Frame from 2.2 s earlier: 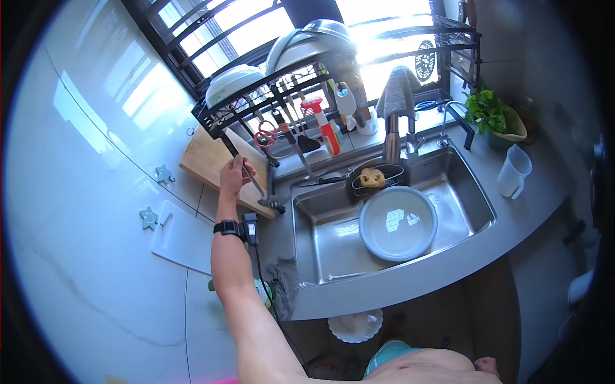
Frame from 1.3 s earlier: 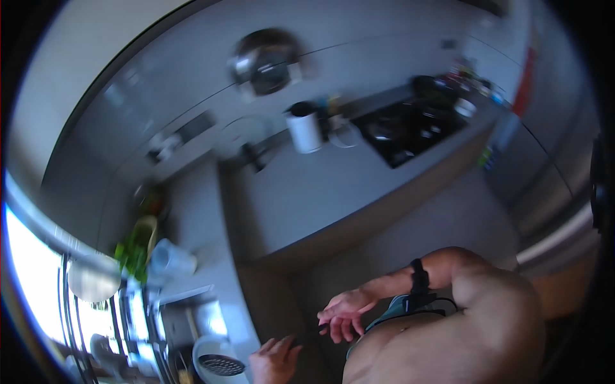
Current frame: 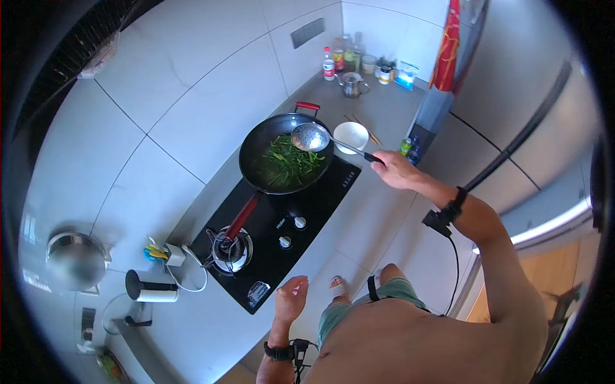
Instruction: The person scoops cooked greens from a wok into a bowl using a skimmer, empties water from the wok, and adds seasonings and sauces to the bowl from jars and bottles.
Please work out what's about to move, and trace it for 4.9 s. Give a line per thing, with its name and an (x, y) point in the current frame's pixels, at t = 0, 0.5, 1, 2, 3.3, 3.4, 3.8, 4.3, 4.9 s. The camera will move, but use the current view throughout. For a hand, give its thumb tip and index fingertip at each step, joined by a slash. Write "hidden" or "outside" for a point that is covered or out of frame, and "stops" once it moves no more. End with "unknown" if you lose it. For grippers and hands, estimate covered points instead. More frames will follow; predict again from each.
steel skimmer with black handle: (335, 141) (293, 141) (277, 149) (310, 163) (308, 119) (308, 119) (298, 107) (307, 125) (304, 115)
white bowl: (351, 137) (351, 137) (351, 137) (351, 137) (344, 153) (347, 156) (334, 162) (277, 176) (278, 170)
cooked leafy greens: (291, 161) (291, 161) (292, 167) (289, 179) (288, 131) (288, 131) (274, 116) (282, 139) (289, 161)
left hand: (305, 283)/(305, 278) (347, 283)/(345, 281) (366, 274)/(362, 274) (383, 271)/(377, 269) (353, 148)/(342, 149) (357, 151)/(347, 148) (351, 148)/(340, 152) (296, 154)/(292, 157) (301, 155)/(289, 162)
right hand: (374, 163)/(376, 160) (325, 135)/(327, 134) (312, 134)/(313, 132) (332, 142)/(336, 147) (333, 97)/(336, 105) (333, 98)/(336, 105) (326, 86)/(329, 93) (344, 98)/(348, 107) (353, 95)/(344, 90)

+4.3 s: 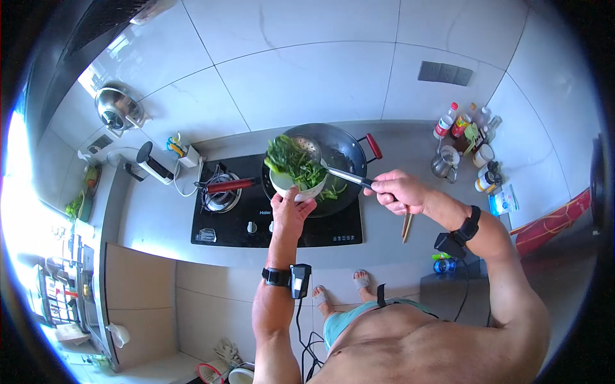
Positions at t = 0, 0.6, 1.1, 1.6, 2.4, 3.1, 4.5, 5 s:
steel skimmer with black handle: (332, 171) (341, 158) (349, 148) (306, 157) (335, 184) (320, 186) (330, 132) (346, 139)
white bowl: (297, 180) (302, 173) (284, 186) (247, 225) (244, 224) (247, 210) (272, 165) (256, 178)
cooked leafy greens: (296, 163) (305, 181) (282, 191) (250, 233) (253, 234) (254, 221) (275, 172) (255, 190)
left hand: (292, 187)/(295, 184) (293, 192)/(288, 185) (264, 204)/(273, 201) (231, 251)/(239, 243) (234, 250)/(238, 244) (237, 236)/(240, 230) (260, 183)/(268, 182) (239, 201)/(250, 198)
right hand: (374, 185)/(371, 195) (391, 189)/(388, 176) (388, 173)/(388, 177) (339, 171)/(340, 168) (367, 194)/(371, 195) (351, 185)/(348, 195) (380, 161)/(378, 155) (372, 156)/(375, 156)

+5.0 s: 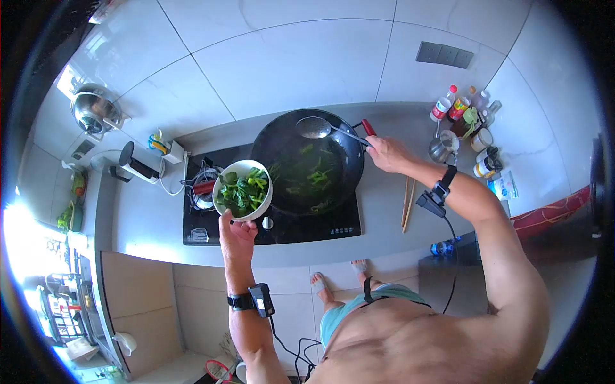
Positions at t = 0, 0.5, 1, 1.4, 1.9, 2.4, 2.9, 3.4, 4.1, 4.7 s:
steel skimmer with black handle: (339, 131) (329, 191) (326, 154) (308, 165) (309, 190) (324, 150) (305, 159) (372, 138) (457, 202) (406, 168)
white bowl: (242, 191) (239, 215) (241, 212) (233, 222) (230, 224) (249, 202) (268, 182) (317, 182) (392, 212) (384, 205)
cooked leafy greens: (242, 192) (238, 217) (241, 214) (233, 223) (230, 226) (248, 203) (268, 182) (319, 183) (393, 212) (385, 208)
left hand: (226, 210)/(238, 204) (220, 232)/(233, 214) (221, 228)/(235, 212) (215, 239)/(226, 223) (210, 242)/(223, 226) (228, 218)/(241, 203) (244, 202)/(254, 185) (295, 202)/(300, 180) (382, 219)/(382, 211) (364, 216)/(365, 215)
right hand: (369, 150)/(372, 148) (364, 186)/(367, 196) (359, 161)/(358, 169) (336, 177)/(342, 179) (344, 186)/(342, 195) (373, 154)/(369, 165) (374, 185)/(366, 171) (428, 194)/(422, 180) (476, 242)/(468, 241) (441, 204)/(434, 207)

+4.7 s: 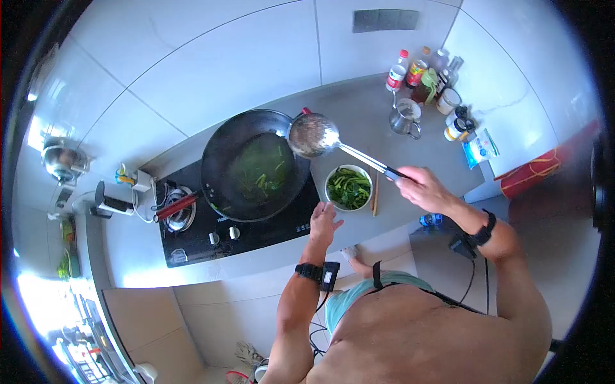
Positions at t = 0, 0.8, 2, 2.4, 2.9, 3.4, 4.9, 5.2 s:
steel skimmer with black handle: (349, 150) (253, 190) (270, 195) (258, 180) (274, 144) (254, 201) (253, 194) (254, 156)
left hand: (327, 205)/(329, 204) (259, 313)/(263, 308) (255, 307)/(260, 303) (256, 311)/(260, 305) (255, 312)/(259, 308) (253, 313)/(258, 308) (207, 254)/(210, 248) (203, 237)/(205, 232)
right hand: (397, 181)/(391, 185) (280, 190)/(287, 198) (307, 185)/(310, 193) (296, 168)/(296, 179) (304, 153)/(312, 154) (288, 193)/(288, 202) (286, 192)/(287, 198) (279, 168)/(286, 172)

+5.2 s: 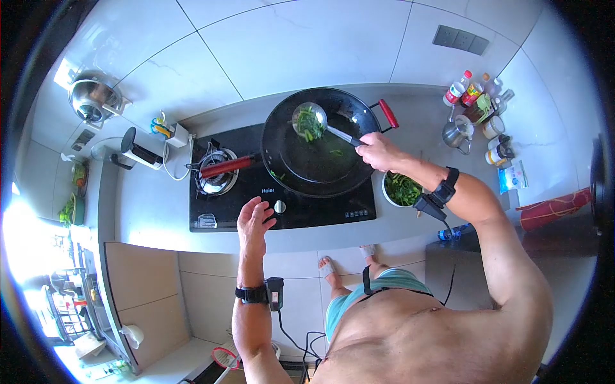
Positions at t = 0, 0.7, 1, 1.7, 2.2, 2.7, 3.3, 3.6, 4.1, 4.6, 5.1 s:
steel skimmer with black handle: (334, 132) (322, 173) (320, 173) (386, 153) (437, 194) (439, 190) (373, 136) (354, 141) (335, 173) (358, 158) (429, 177)
left hand: (261, 204)/(260, 199) (278, 194)/(269, 178) (281, 189)/(275, 172) (278, 230)/(274, 220) (296, 241)/(294, 232) (299, 248)/(295, 237) (291, 267)/(287, 259) (282, 278)/(277, 270) (278, 279)/(273, 272) (286, 275)/(282, 268) (363, 236)/(362, 230)
right hand: (358, 150)/(362, 155) (360, 178)/(358, 187) (362, 175)/(359, 184) (435, 174)/(428, 179) (461, 234)/(461, 226) (461, 233)/(464, 222) (401, 168)/(403, 166) (381, 168)/(384, 168) (367, 186)/(372, 189) (398, 178)/(395, 182) (462, 223)/(463, 210)

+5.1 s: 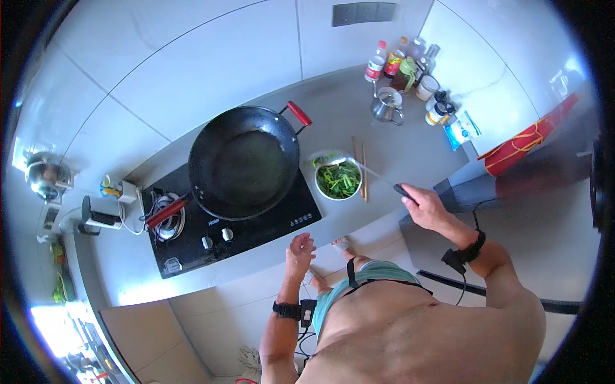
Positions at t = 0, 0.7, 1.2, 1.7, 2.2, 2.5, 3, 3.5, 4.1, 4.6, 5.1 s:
steel skimmer with black handle: (357, 163) (370, 161) (340, 154) (282, 171) (277, 168) stops
white bowl: (338, 178) (338, 178) (338, 178) (336, 190) (322, 231) (295, 247) (240, 225) (223, 202) (214, 193) (204, 177) (201, 183)
cooked leafy greens: (338, 179) (338, 179) (338, 179) (343, 197) (322, 232) (295, 246) (240, 225) (222, 203) (213, 194) (203, 179) (201, 185)
pair of wooden chopsticks: (361, 170) (361, 170) (361, 170) (361, 170) (359, 174) (355, 190) (347, 189) (245, 221) (238, 212) (229, 210) (247, 193)
left hand: (310, 241)/(309, 235) (326, 202)/(320, 197) (328, 201)/(321, 195) (330, 196)/(329, 188) (315, 252)/(313, 236) (282, 268)/(282, 253) (230, 247)/(226, 231) (215, 225)/(214, 207) (210, 216)/(201, 207) (200, 203)/(183, 196) (197, 210)/(193, 195)
right hand: (405, 200)/(402, 186) (409, 197)/(404, 193) (387, 190)/(385, 185) (323, 158)/(321, 174) (364, 186)/(359, 181) (354, 198)/(355, 195) (359, 200)/(353, 190) (254, 235)/(243, 216) (242, 222)/(236, 205) (228, 215)/(226, 197) (250, 206)/(247, 188)

